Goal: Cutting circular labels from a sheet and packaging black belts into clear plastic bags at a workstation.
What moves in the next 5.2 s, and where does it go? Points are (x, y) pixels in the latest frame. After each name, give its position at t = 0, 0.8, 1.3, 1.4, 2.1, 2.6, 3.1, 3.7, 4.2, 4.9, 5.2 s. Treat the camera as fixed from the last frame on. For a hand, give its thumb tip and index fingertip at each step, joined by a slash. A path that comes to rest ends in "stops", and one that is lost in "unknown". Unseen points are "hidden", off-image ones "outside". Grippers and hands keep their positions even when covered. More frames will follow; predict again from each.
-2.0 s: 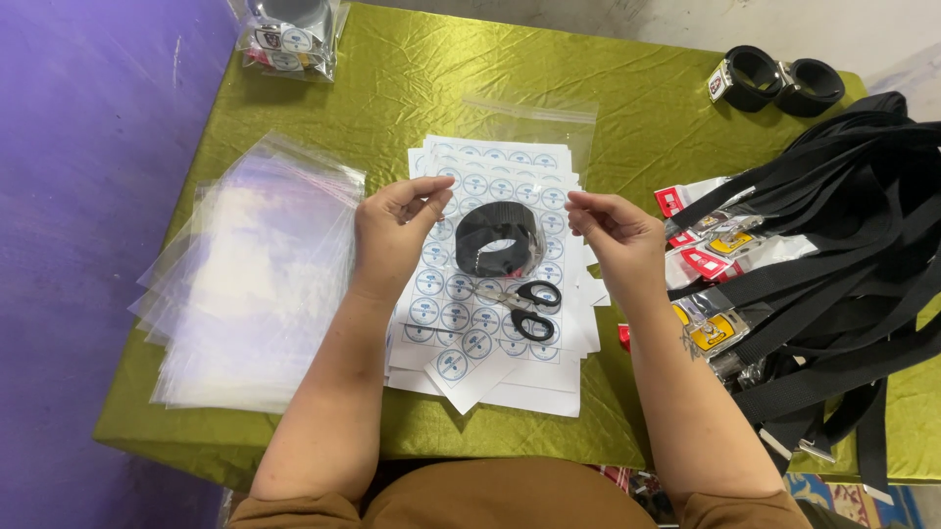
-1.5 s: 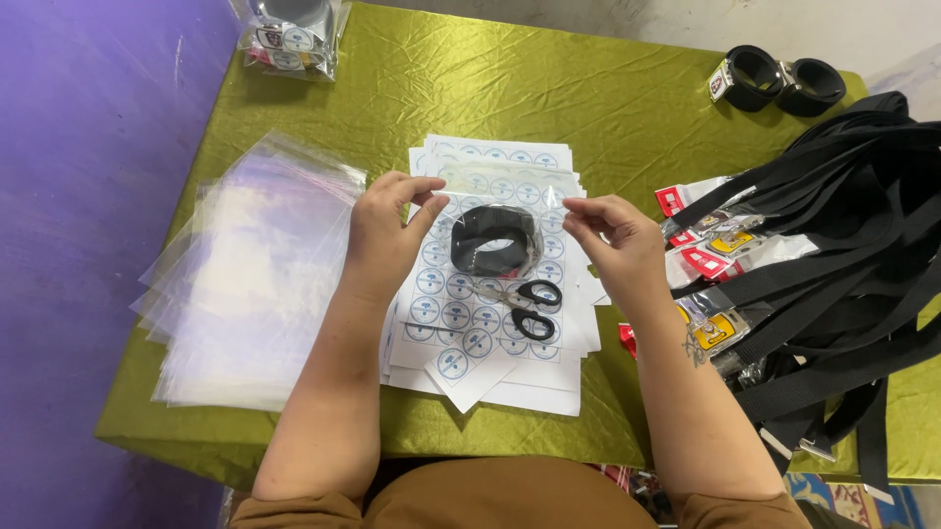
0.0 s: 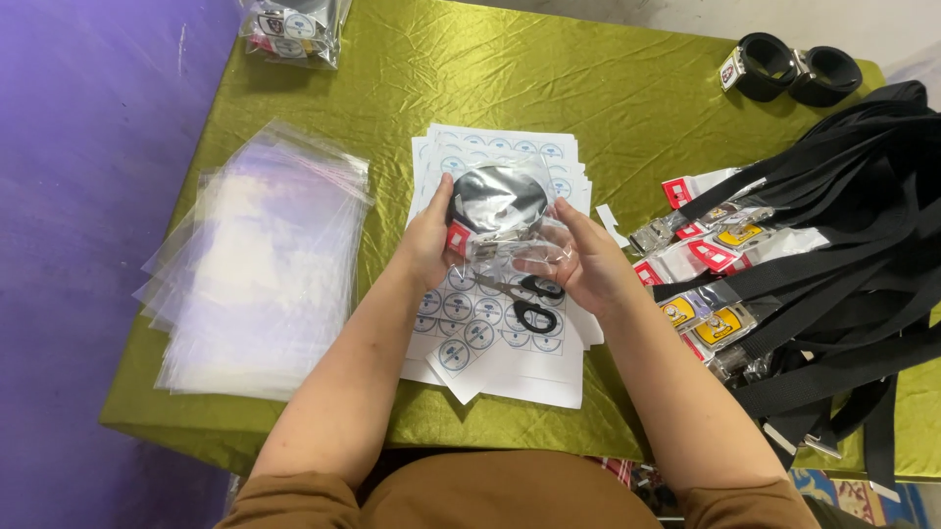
coiled black belt in clear plastic bag: (498, 215) (503, 222) (516, 204) (515, 205) (488, 210) (502, 213) (429, 20) (389, 25) (397, 30) (387, 18) (385, 14)
left hand: (449, 183)/(471, 200) (473, 170)/(479, 199) (485, 193)/(479, 193) (492, 193)/(477, 195) (467, 182)/(473, 214) (491, 210)/(472, 202) (418, 20)/outside (372, 13)/(361, 16) (385, 8)/(367, 4) (428, 70)/(422, 22) (427, 68)/(420, 18)
right hand: (561, 197)/(543, 209) (534, 216)/(526, 227) (541, 211)/(536, 210) (537, 214)/(536, 210) (477, 224)/(492, 184) (561, 202)/(551, 157) (561, 282)/(535, 246) (556, 265)/(524, 243) (547, 265)/(518, 246) stops

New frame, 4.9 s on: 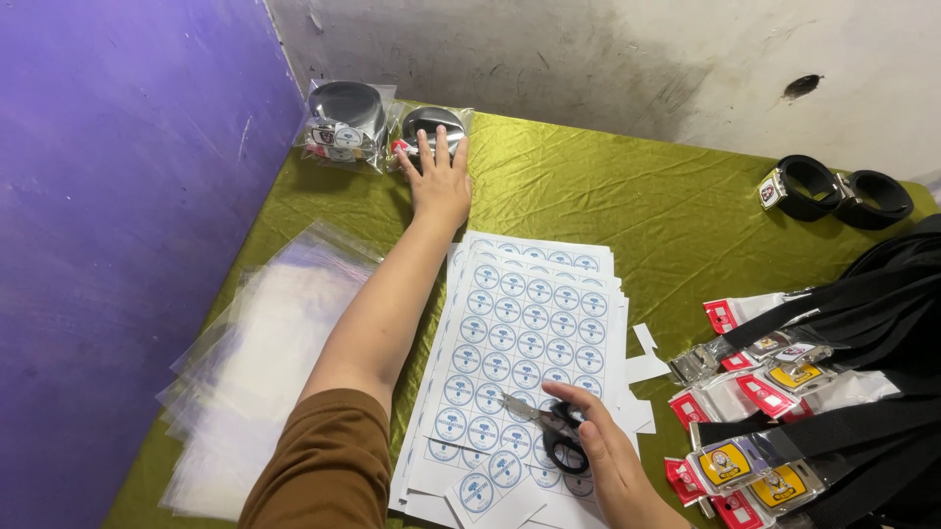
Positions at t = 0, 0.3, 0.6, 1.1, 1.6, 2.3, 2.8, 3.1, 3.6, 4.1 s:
black belt with silver crest buckle: (747, 334) (747, 334) (747, 334) (747, 334) (737, 339) (712, 378) (677, 342) (675, 325) (672, 311) (669, 335)
small cut piece of label sheet: (491, 506) (491, 506) (491, 506) (491, 506) (491, 506) (491, 506) (491, 506) (477, 500) (460, 492) (537, 409)
left hand: (467, 179)/(465, 137) (466, 178)/(463, 133) (516, 199)/(498, 154) (566, 372)/(546, 331) (550, 372)/(533, 336) (572, 382)/(567, 356) (492, 336)/(500, 333) (483, 332)/(491, 326) (489, 336)/(488, 334) (500, 350)/(507, 348)
right hand: (584, 421)/(549, 387) (584, 422)/(549, 388) (554, 436)/(544, 406) (557, 461)/(555, 430) (715, 355)/(693, 340) (602, 361)/(624, 374) (509, 503)/(508, 493) (500, 505)/(478, 469) (475, 515)/(468, 499) (619, 378)/(609, 355)

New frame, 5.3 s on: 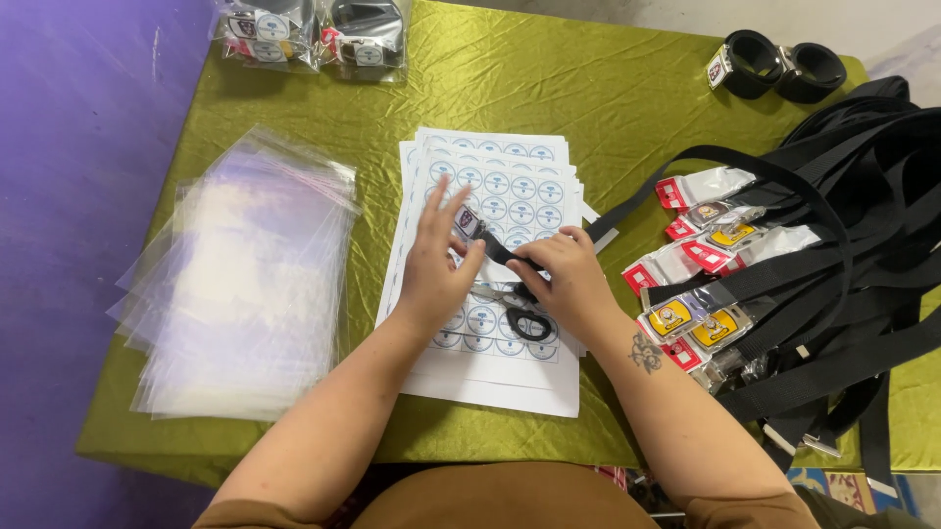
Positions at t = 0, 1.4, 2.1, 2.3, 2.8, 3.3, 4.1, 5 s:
black belt with silver crest buckle: (617, 215) (623, 238) (572, 254) (557, 268) (546, 264) (533, 250) (526, 278) (520, 268)
left hand: (478, 243)/(465, 189) (517, 269)/(504, 273) (455, 212)/(445, 222) (489, 235)/(485, 237) (471, 232)/(475, 255) (405, 203)/(427, 227) (509, 266)/(511, 275) (507, 257)/(502, 255)
right hand: (511, 262)/(514, 256) (521, 281)/(526, 276) (580, 250)/(582, 252) (566, 261)/(570, 263) (575, 266)/(577, 270) (579, 260)/(582, 263) (557, 276)/(564, 274) (585, 272)/(596, 270)

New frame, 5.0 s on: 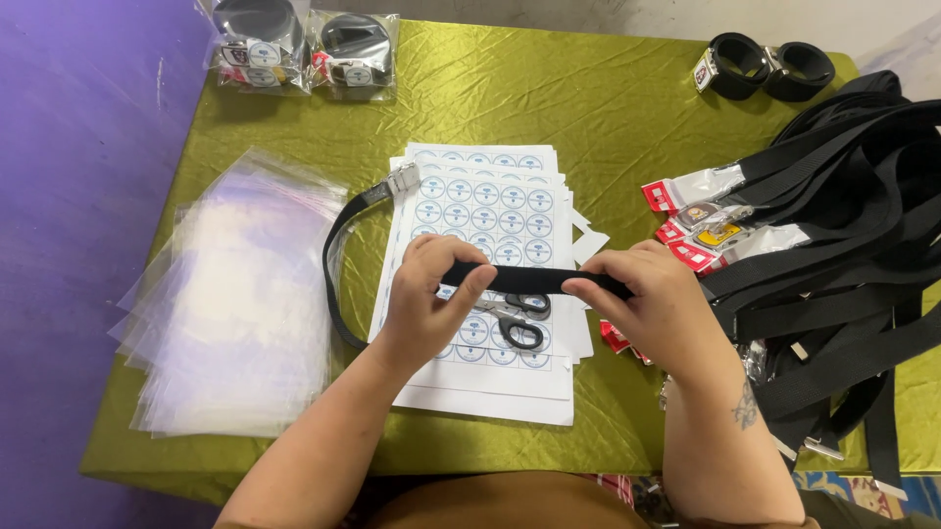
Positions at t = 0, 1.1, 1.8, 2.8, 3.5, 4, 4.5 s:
black belt with silver crest buckle: (507, 279) (503, 321) (491, 313) (493, 235) (498, 230) (498, 227) (492, 224)
left hand: (493, 268)/(489, 267) (499, 321)/(509, 316) (509, 313)/(511, 301) (474, 329)/(472, 304) (471, 272)/(489, 256) (459, 273)/(463, 261) (454, 270)/(459, 258)
right hand: (572, 280)/(584, 278) (647, 219)/(622, 221) (567, 237)/(551, 229) (529, 212)/(522, 215) (531, 191)/(526, 176) (528, 195)/(523, 191) (497, 217)/(494, 196)

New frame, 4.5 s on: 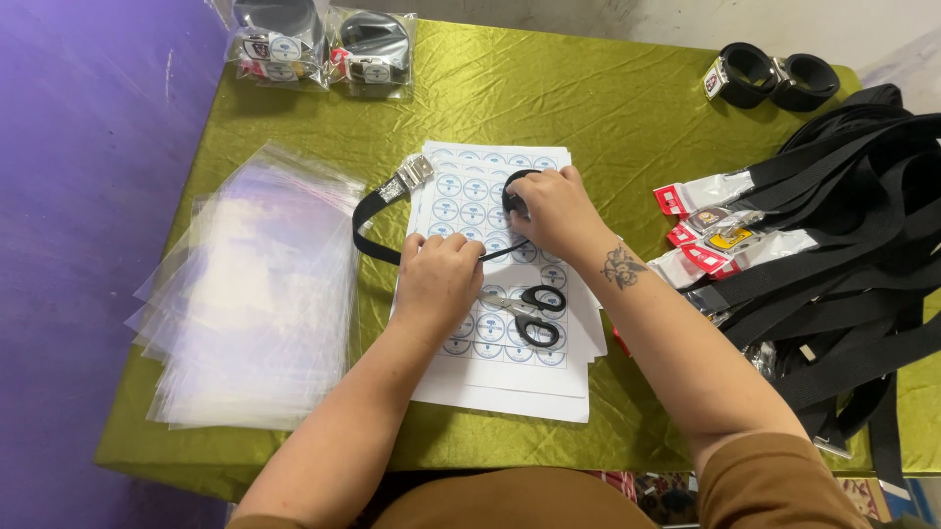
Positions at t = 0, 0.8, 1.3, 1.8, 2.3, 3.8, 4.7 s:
black belt with silver crest buckle: (510, 220) (492, 215) (499, 211) (502, 210) (509, 212) (508, 194) (509, 199)
left hand: (473, 265)/(477, 253) (443, 216)/(425, 200) (426, 225)/(409, 187) (470, 245)/(456, 204) (470, 237)/(469, 210) (487, 303)/(505, 285) (448, 223)/(463, 219)
right hand: (514, 214)/(512, 193) (483, 206)/(503, 198) (549, 198)/(548, 171) (524, 167)/(513, 164) (473, 219)/(487, 209) (529, 232)/(520, 225) (492, 226)/(486, 221)

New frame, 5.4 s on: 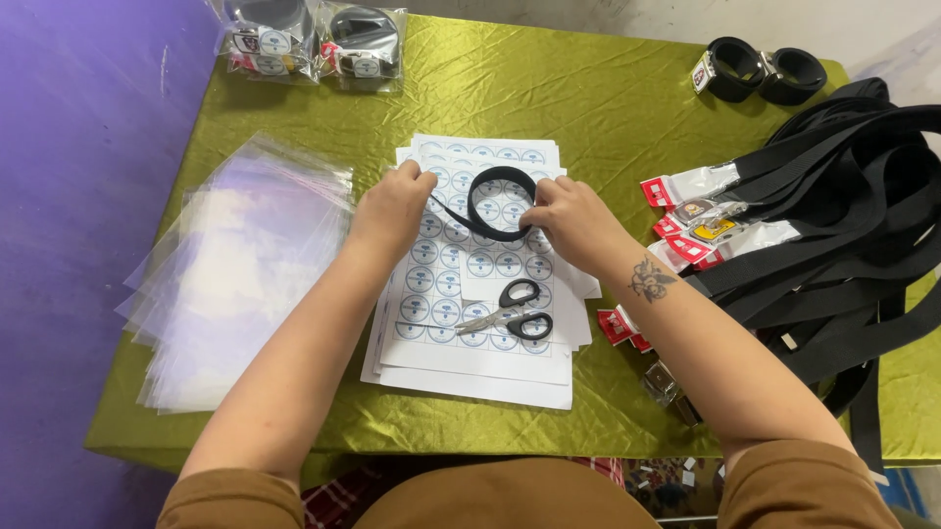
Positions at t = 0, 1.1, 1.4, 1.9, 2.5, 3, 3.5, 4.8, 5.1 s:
black belt with silver crest buckle: (497, 204) (515, 200) (499, 210) (504, 199) (506, 207) (502, 194) (502, 196) (498, 212) (521, 200)
left hand: (404, 204)/(422, 201) (417, 224)/(423, 217) (452, 215)/(461, 204) (470, 221)/(482, 198) (450, 210)/(473, 189) (469, 212)/(481, 202) (466, 230)/(437, 187) (478, 222)/(468, 186) (479, 232)/(463, 189)
right hand: (541, 220)/(530, 226) (559, 193)/(549, 176) (515, 182)/(505, 180) (490, 214)/(483, 184) (528, 236)/(515, 231) (497, 227)/(496, 207) (516, 208)/(514, 198) (508, 243)/(504, 221) (521, 224)/(519, 214)

